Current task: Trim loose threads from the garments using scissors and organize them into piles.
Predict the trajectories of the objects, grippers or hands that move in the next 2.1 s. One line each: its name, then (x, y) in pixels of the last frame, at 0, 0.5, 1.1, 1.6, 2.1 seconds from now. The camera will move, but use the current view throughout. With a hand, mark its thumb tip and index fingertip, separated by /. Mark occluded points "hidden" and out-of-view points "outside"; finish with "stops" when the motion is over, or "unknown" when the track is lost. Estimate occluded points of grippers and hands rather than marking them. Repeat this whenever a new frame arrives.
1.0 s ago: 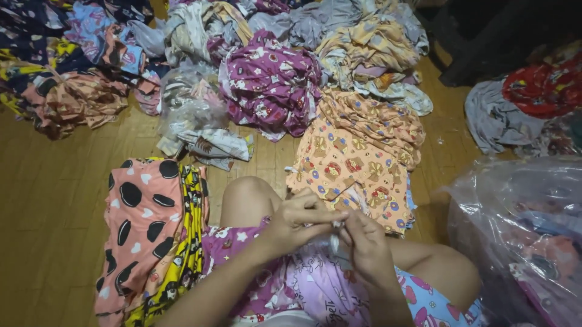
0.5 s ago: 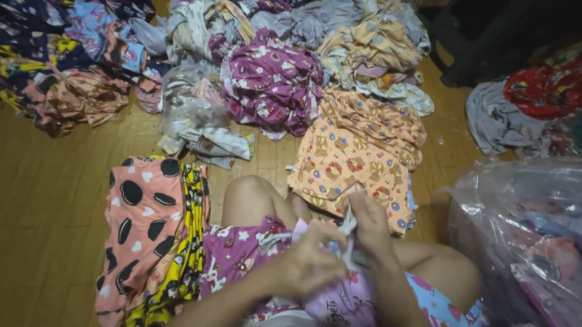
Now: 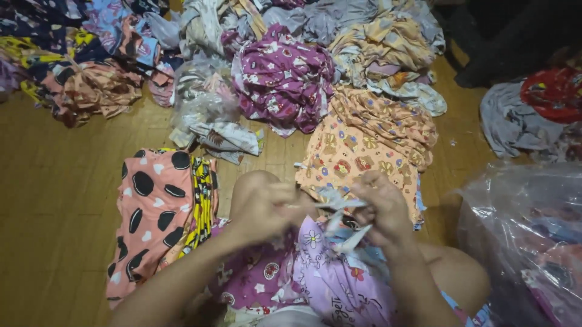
white fabric strip: (338, 205) (284, 198) (304, 201) (313, 206) (344, 217)
left hand: (308, 213)/(290, 219) (219, 200)/(206, 222) (233, 172)/(227, 204) (225, 188)/(220, 211) (339, 230)/(339, 229)
right hand: (355, 186)/(363, 182) (323, 190)/(326, 188) (349, 150)/(356, 179) (355, 155)/(362, 185) (385, 158)/(380, 193)

